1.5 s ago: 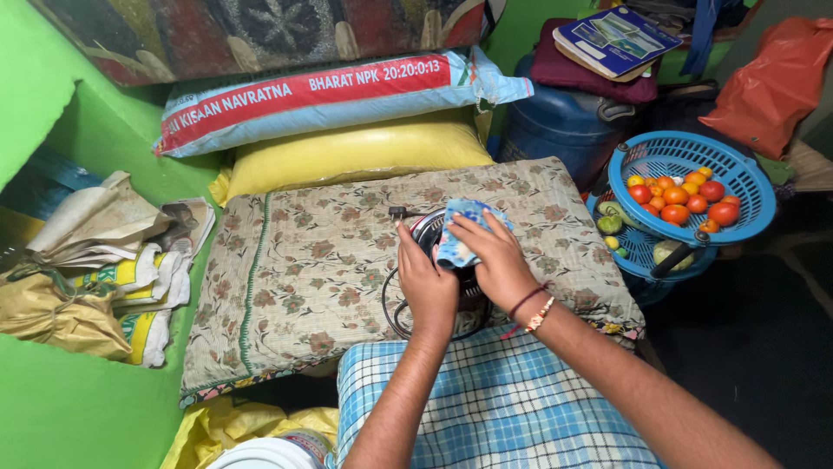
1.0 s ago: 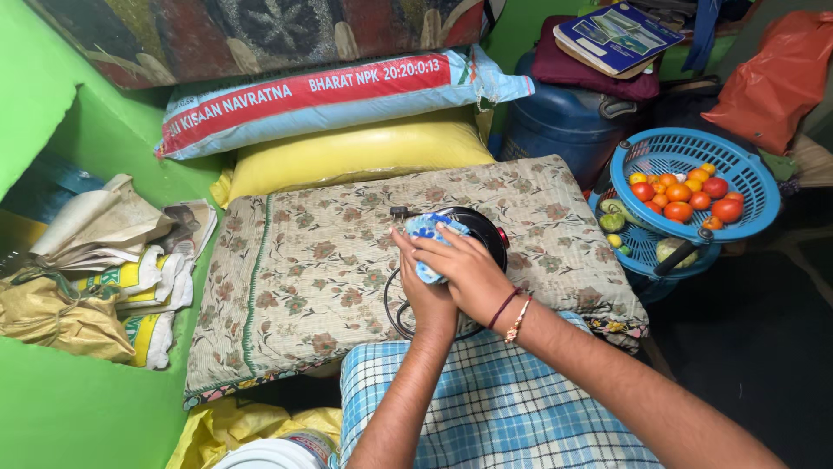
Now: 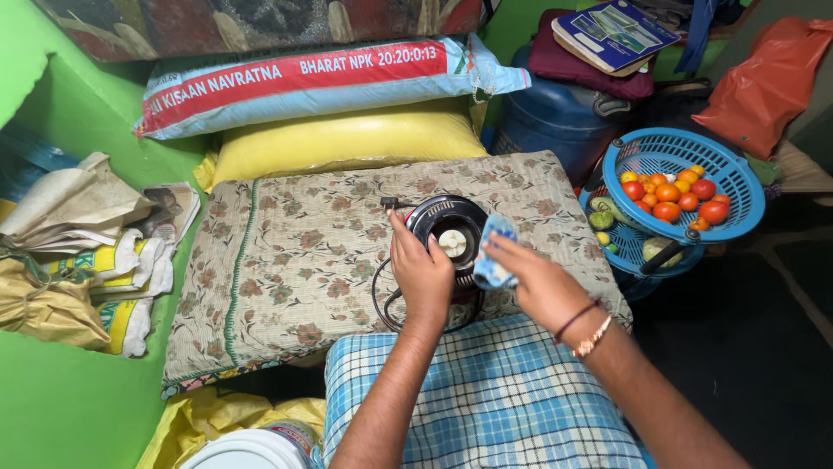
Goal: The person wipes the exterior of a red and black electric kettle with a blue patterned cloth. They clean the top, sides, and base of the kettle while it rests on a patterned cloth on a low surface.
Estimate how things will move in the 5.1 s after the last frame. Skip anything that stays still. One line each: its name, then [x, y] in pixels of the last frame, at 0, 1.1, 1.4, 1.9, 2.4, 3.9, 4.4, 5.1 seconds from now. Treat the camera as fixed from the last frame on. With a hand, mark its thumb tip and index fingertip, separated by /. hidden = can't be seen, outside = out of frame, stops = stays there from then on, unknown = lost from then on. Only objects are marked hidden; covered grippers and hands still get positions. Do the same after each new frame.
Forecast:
blue patterned cloth: [493, 254] [472, 284] [488, 260] [455, 226] [427, 239] [469, 311] [471, 297] [489, 252]
left hand: [430, 239]/[388, 211] [429, 238]/[393, 209] [428, 241]/[391, 212] [437, 259]/[386, 221] [454, 247]/[380, 222] [428, 246]/[387, 216] stops
right hand: [528, 278]/[485, 245] [502, 314]/[463, 271] [516, 281]/[488, 235] [463, 249]/[431, 215] [427, 255]/[408, 231] [499, 331]/[453, 292] [503, 330]/[464, 282] [521, 282]/[490, 233]

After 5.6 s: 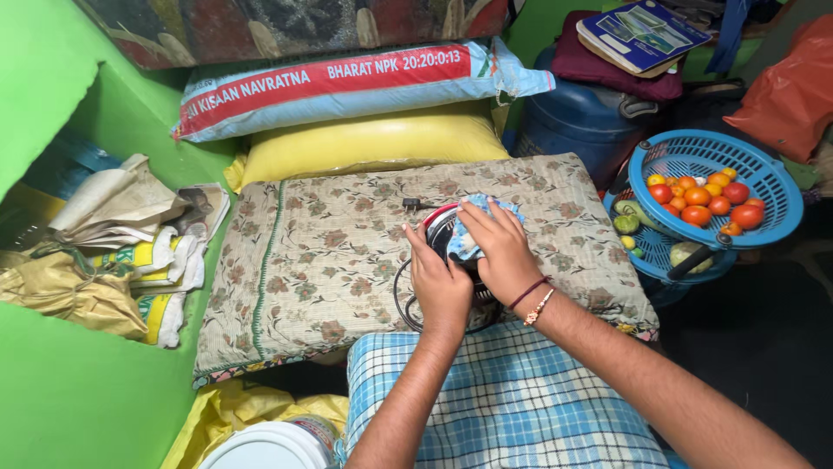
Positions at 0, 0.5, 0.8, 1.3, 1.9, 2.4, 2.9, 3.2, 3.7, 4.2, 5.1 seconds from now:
blue patterned cloth: [479, 225] [445, 239] [450, 230] [489, 228] [507, 264] [507, 259] [506, 243] [513, 249] [518, 260] [512, 260] [519, 270]
red and black electric kettle: [466, 264] [476, 254] [478, 255] [469, 261] [475, 257] [475, 252] [475, 240] [475, 232] [473, 229] [473, 225] [488, 225]
left hand: [450, 260]/[403, 225] [463, 254]/[397, 233] [466, 248]/[414, 222] [451, 248]/[411, 219] [454, 239]/[430, 206] [455, 229]/[442, 192] [454, 211]/[440, 180] [449, 204]/[437, 176] [446, 198]/[429, 175] [450, 215]/[425, 194] [534, 284]/[506, 246]
right hand: [491, 252]/[461, 211] [460, 265]/[418, 243] [445, 250]/[428, 229] [512, 248]/[488, 200] [522, 300]/[500, 250] [526, 296]/[501, 244] [520, 275]/[506, 226] [516, 270]/[515, 226] [543, 242]/[519, 240] [540, 240]/[507, 245] [531, 247]/[501, 252]

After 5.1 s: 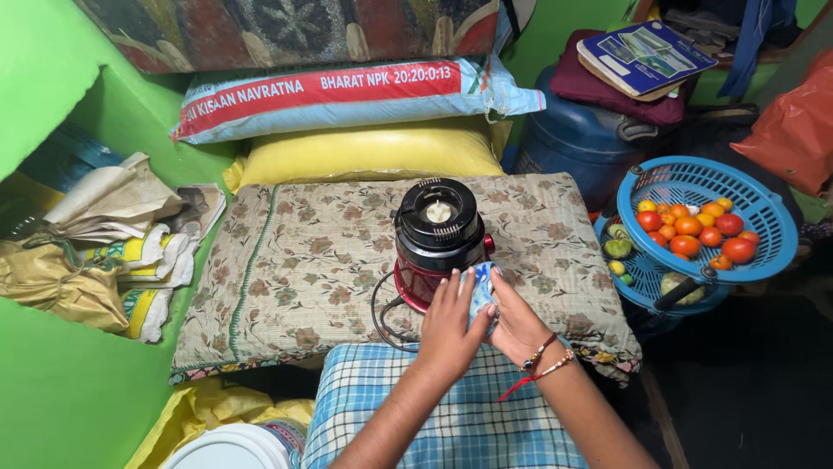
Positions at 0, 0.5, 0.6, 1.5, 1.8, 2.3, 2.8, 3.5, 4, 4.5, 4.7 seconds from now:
blue patterned cloth: [479, 293] [440, 258] [423, 235] [432, 207] [432, 200] [434, 207] [463, 222] [464, 220] [468, 214] [460, 192] [452, 182]
left hand: [490, 309]/[468, 269] [431, 271]/[425, 243] [420, 252]/[405, 222] [437, 212]/[420, 189] [439, 203]/[420, 184] [432, 222]/[423, 193] [469, 240]/[469, 203] [468, 240]/[463, 198] [476, 237]/[476, 197] [466, 196]/[455, 173] [451, 190]/[442, 167]
right hand: [494, 271]/[465, 274] [500, 268]/[461, 273] [496, 274]/[472, 271] [478, 291]/[470, 271] [476, 291]/[471, 271] [481, 292]/[470, 281] [478, 299]/[471, 282] [466, 293]/[469, 250] [473, 303]/[469, 262] [476, 306]/[468, 255] [475, 305]/[468, 254]

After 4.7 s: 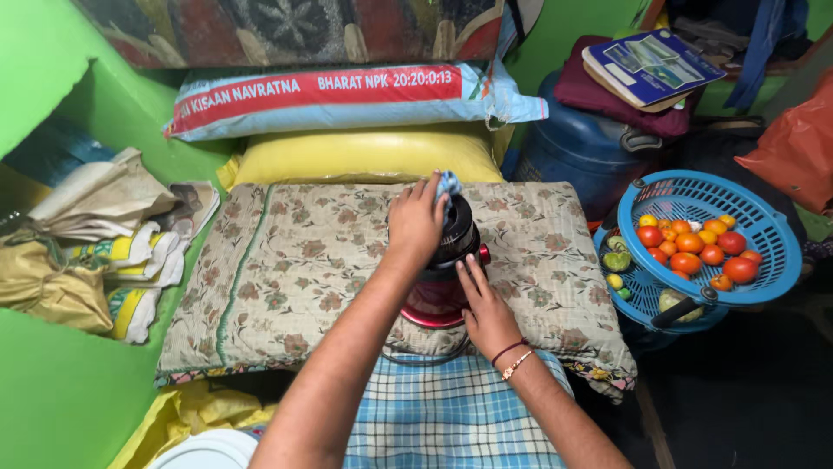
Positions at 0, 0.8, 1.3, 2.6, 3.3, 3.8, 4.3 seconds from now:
blue patterned cloth: [445, 186] [421, 206] [429, 231] [415, 191] [405, 200] [412, 234] [437, 234]
left hand: [444, 195]/[436, 171] [420, 222]/[413, 193] [455, 241]/[450, 209] [423, 209]/[411, 176] [404, 211]/[393, 185] [411, 273]/[423, 227] [458, 265]/[469, 231]

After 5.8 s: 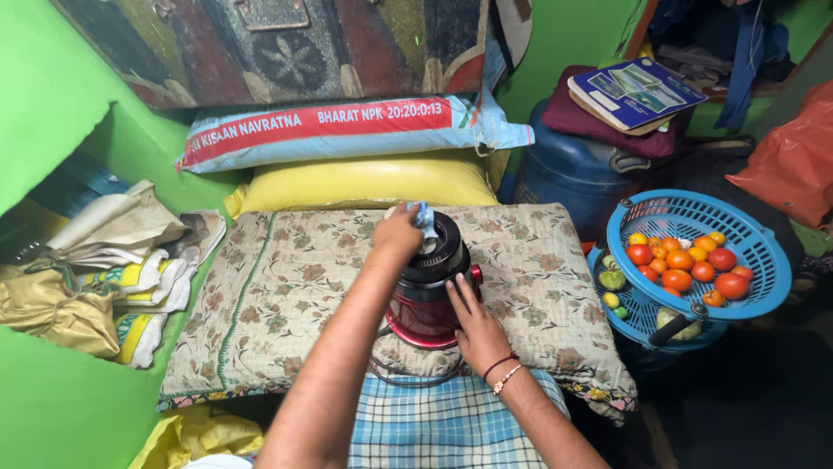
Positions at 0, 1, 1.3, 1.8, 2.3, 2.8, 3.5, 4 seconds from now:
blue patterned cloth: [422, 221] [414, 266] [417, 263] [439, 243] [444, 225] [443, 218] [406, 243] [408, 267]
left hand: [416, 232]/[417, 205] [420, 301]/[427, 256] [429, 300]/[439, 258] [460, 272]/[468, 243] [468, 233]/[462, 215] [443, 220]/[438, 203] [398, 245]/[395, 222] [405, 296]/[409, 250]

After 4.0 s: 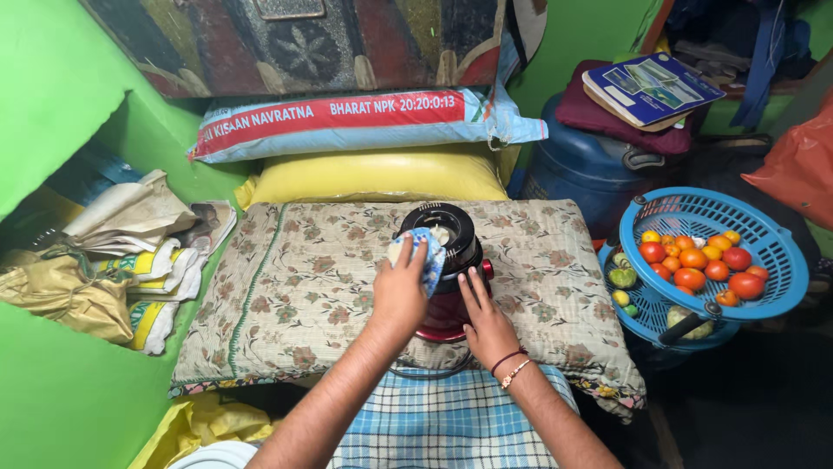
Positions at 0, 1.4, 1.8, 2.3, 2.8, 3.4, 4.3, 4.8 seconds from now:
blue patterned cloth: [419, 258] [456, 222] [448, 211] [443, 210] [418, 240] [420, 258] [455, 252] [455, 246]
left hand: [415, 287]/[420, 241] [482, 232]/[478, 218] [475, 221]/[466, 208] [434, 210]/[428, 206] [400, 234]/[399, 214] [423, 286]/[426, 239] [481, 270]/[470, 237] [472, 254]/[480, 216]
right hand: [468, 329]/[463, 274] [466, 329]/[464, 286] [467, 330]/[464, 278] [470, 328]/[462, 275] [471, 327]/[463, 274] [469, 331]/[462, 279] [463, 327]/[462, 302] [464, 329]/[462, 301]

